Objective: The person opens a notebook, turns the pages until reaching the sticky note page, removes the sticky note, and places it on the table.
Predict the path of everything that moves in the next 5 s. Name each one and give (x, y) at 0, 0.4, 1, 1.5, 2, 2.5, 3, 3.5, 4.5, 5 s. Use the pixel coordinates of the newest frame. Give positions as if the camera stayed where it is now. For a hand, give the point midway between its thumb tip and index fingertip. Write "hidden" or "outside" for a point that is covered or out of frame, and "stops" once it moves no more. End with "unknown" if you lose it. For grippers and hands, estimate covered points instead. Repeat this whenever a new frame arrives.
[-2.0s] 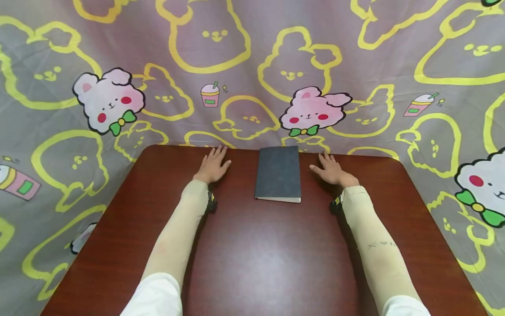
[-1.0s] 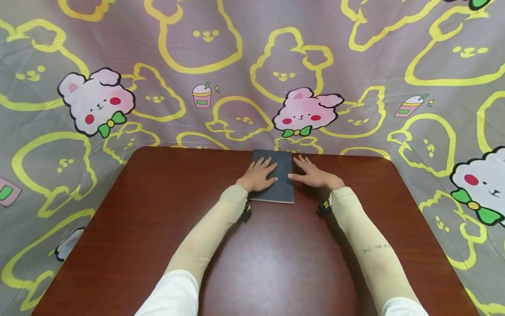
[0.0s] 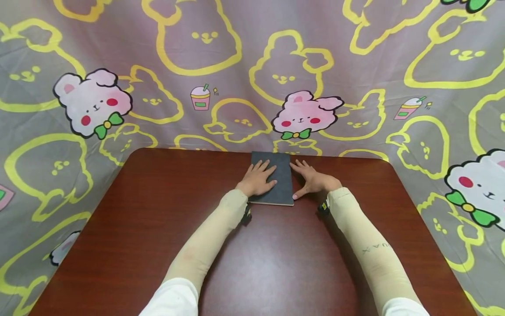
dark blue notebook with white pages: (272, 178) (272, 178) (272, 179) (271, 177) (269, 175) (267, 174) (268, 175) (264, 177) (248, 176) (249, 178)
right hand: (290, 180) (291, 181) (291, 179) (290, 172) (284, 163) (278, 160) (278, 166) (279, 176) unknown

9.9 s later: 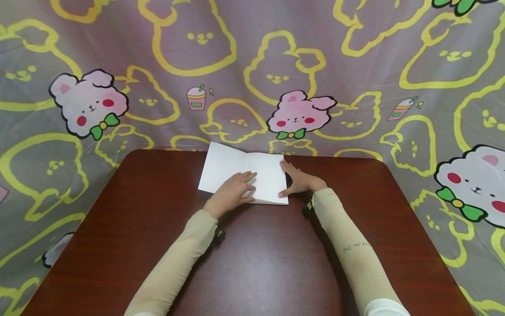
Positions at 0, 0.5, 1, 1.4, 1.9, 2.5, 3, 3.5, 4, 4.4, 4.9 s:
left hand: (254, 196) (250, 196) (249, 190) (241, 198) (240, 191) (231, 173) (222, 173) (205, 182) (197, 192) (199, 194) (211, 186)

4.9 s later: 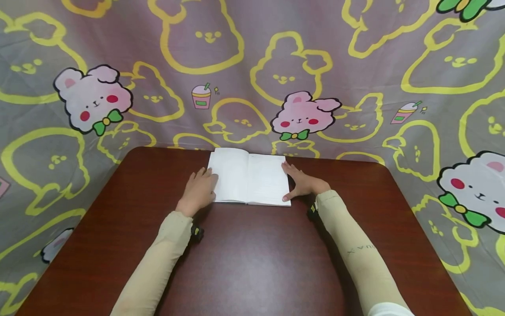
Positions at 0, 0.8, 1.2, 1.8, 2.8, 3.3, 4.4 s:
left hand: (214, 185) (246, 176) unknown

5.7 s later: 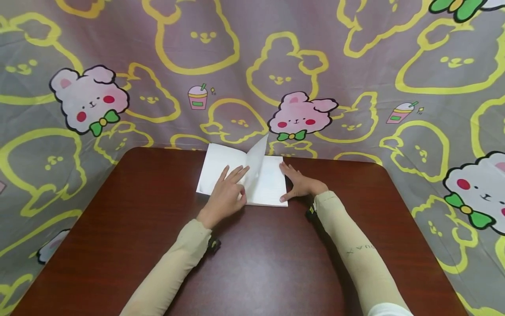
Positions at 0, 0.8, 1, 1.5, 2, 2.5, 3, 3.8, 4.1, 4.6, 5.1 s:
left hand: (241, 195) (233, 174) (231, 172) (219, 176) (207, 182) (199, 192) (196, 198) (197, 203) (203, 192) (226, 178) (242, 177)

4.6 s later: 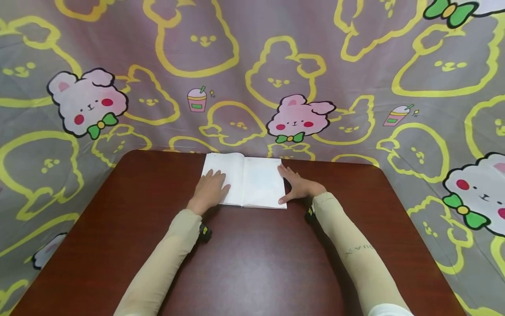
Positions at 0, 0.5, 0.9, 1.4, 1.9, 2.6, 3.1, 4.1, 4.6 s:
left hand: (226, 179) (241, 179) stops

